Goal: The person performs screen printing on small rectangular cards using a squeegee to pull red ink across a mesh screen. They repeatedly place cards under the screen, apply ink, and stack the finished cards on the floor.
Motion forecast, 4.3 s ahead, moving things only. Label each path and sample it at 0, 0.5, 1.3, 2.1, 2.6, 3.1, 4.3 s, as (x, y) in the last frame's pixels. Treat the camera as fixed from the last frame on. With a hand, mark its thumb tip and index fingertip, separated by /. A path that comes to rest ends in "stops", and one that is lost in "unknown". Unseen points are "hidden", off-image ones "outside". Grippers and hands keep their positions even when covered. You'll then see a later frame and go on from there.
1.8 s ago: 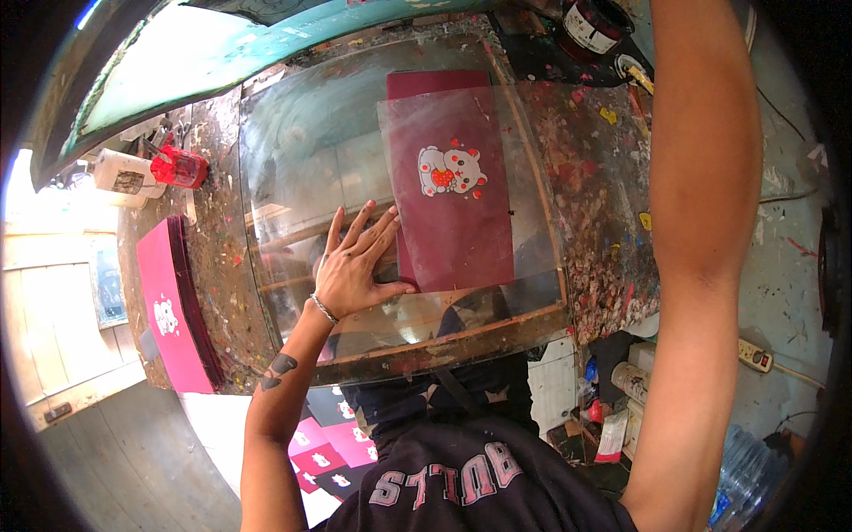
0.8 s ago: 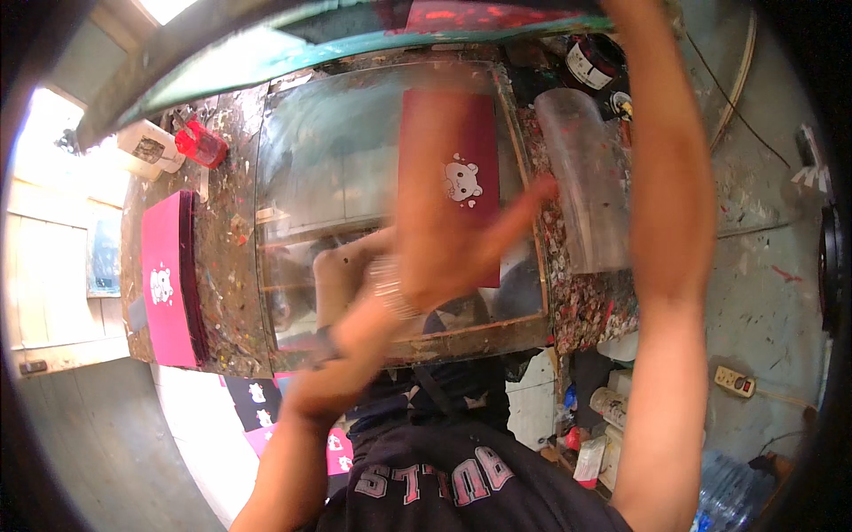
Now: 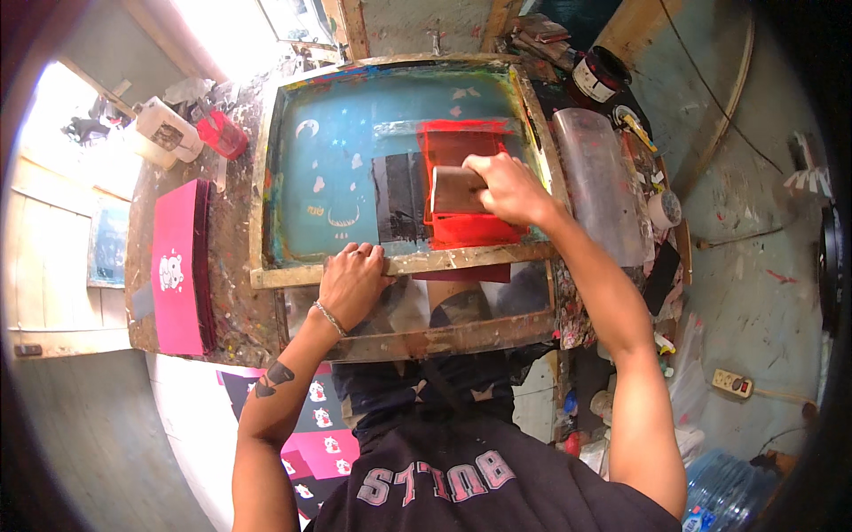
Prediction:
wooden screen printing frame with teal mesh: (397, 166) (398, 163) (409, 151) (374, 57) (397, 37) hidden outside
small wooden squeegee: (462, 189) (464, 132) (478, 220) (497, 29) outside hidden outside
maroon card with hamster print: (463, 274) (463, 274) (463, 274) (390, 270) (343, 333) (305, 423) (294, 360)
left hand: (388, 280)/(373, 261) (389, 286)/(375, 266) (381, 261)/(358, 239) (354, 351)/(337, 321) (295, 393)/(297, 384) (304, 469)/(304, 466) (332, 367)/(330, 366)
right hand: (482, 197)/(473, 177) (488, 126)/(470, 115) (492, 236)/(497, 204) outside outside unknown

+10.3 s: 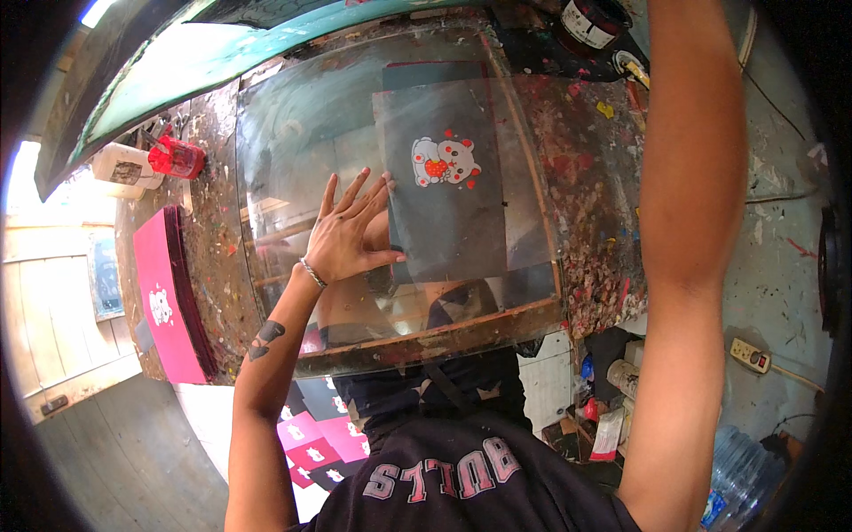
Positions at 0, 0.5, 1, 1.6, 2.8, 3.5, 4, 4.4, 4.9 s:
wooden screen printing frame with teal mesh: hidden hidden (301, 28) (369, 156) (372, 150) (250, 81) outside outside outside
small wooden squeegee: hidden hidden hidden (445, 182) (454, 227) hidden hidden hidden hidden
gray card with hamster print: hidden (446, 171) (451, 272) (451, 272) (451, 272) (388, 239) (345, 344) (331, 412) (269, 406)

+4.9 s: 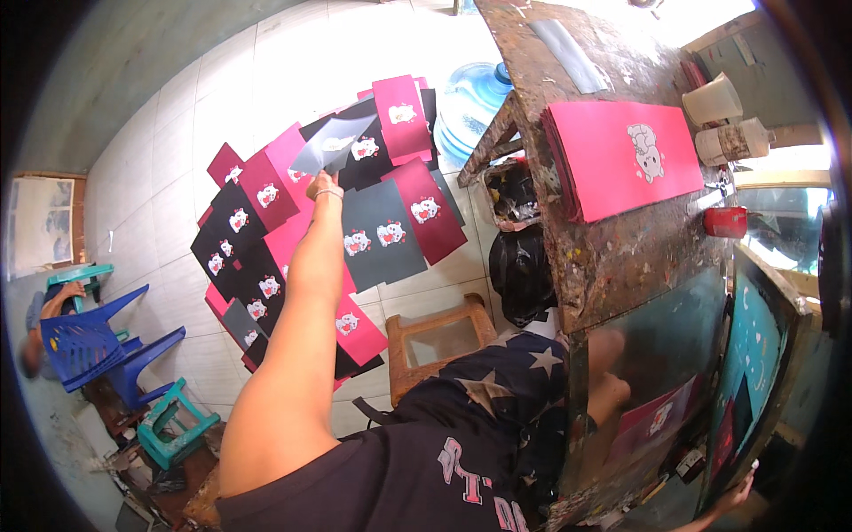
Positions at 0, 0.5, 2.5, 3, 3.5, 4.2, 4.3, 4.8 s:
wooden screen printing frame with teal mesh: (756, 372) (754, 350) hidden hidden (761, 411) (676, 373) (674, 375) (671, 365)
small wooden squeegee: (754, 468) (754, 455) hidden hidden hidden (638, 424) (646, 415) (669, 404)
clear plastic registration sheet: (658, 424) (658, 424) (658, 424) (658, 424) (671, 416) (647, 496) stops
gray card with hamster print: (335, 142) (378, 137) stops
maroon card with hamster print: (656, 418) (656, 418) (657, 418) (656, 416) (630, 449) stops
left hand: (320, 167)/(318, 169) (409, 274)/(411, 276) (605, 396)/(642, 378) (605, 397)/(640, 379) (640, 444)/(648, 424) (608, 394)/(627, 384) (606, 394)/(625, 384) (599, 392)/(622, 381)

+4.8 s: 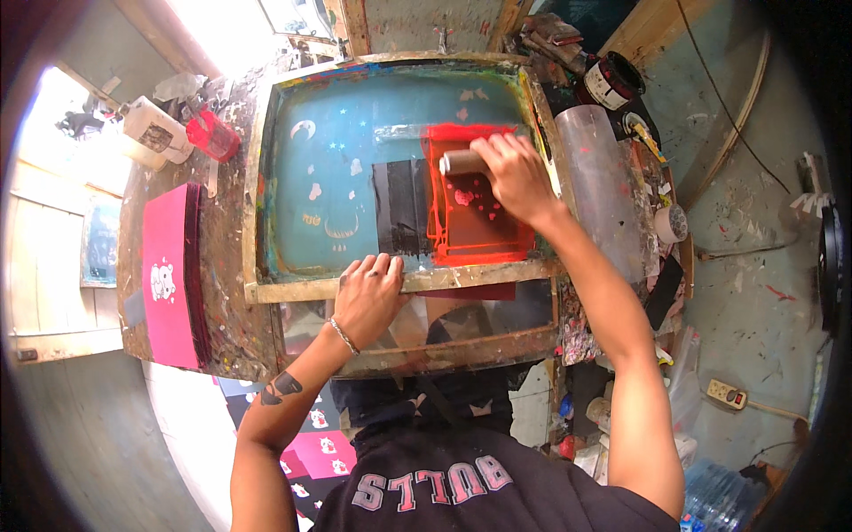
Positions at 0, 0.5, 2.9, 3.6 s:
wooden screen printing frame with teal mesh: (399, 170) (399, 173) hidden outside
small wooden squeegee: (469, 162) (465, 153) hidden outside
maroon card with hamster print: (469, 293) (469, 293) (310, 424) (236, 428)
left hand: (403, 300)/(394, 268) (404, 299)/(391, 276) (323, 453)/(324, 451) (259, 430)/(263, 429)

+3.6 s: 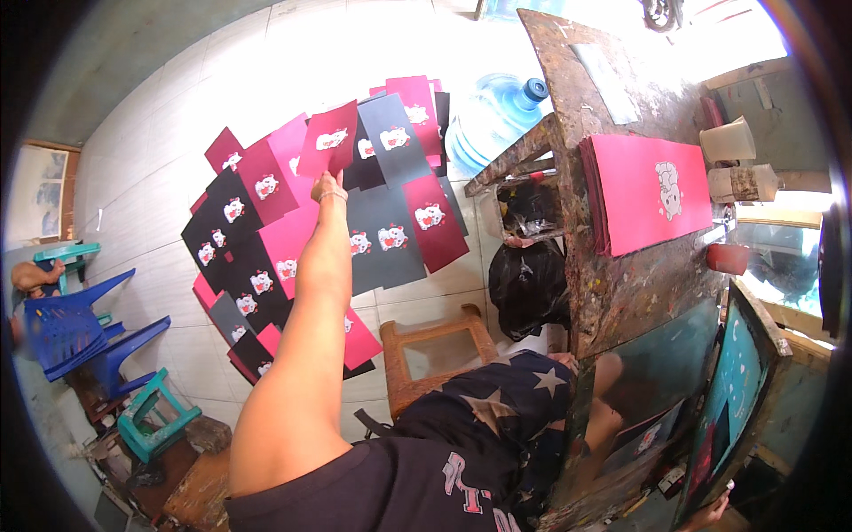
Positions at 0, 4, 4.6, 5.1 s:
wooden screen printing frame with teal mesh: (735, 392) (702, 450) (667, 392) (668, 389)
small wooden squeegee: (728, 488) (682, 474) (643, 429) (670, 417)
left hand: (327, 169)/(324, 172) (674, 445)/(701, 429) (603, 409)/(624, 399) (601, 412)/(622, 404)
right hand: (730, 486)/(734, 479) (686, 471)/(689, 476) (639, 439)/(650, 431) (668, 430)/(676, 420)

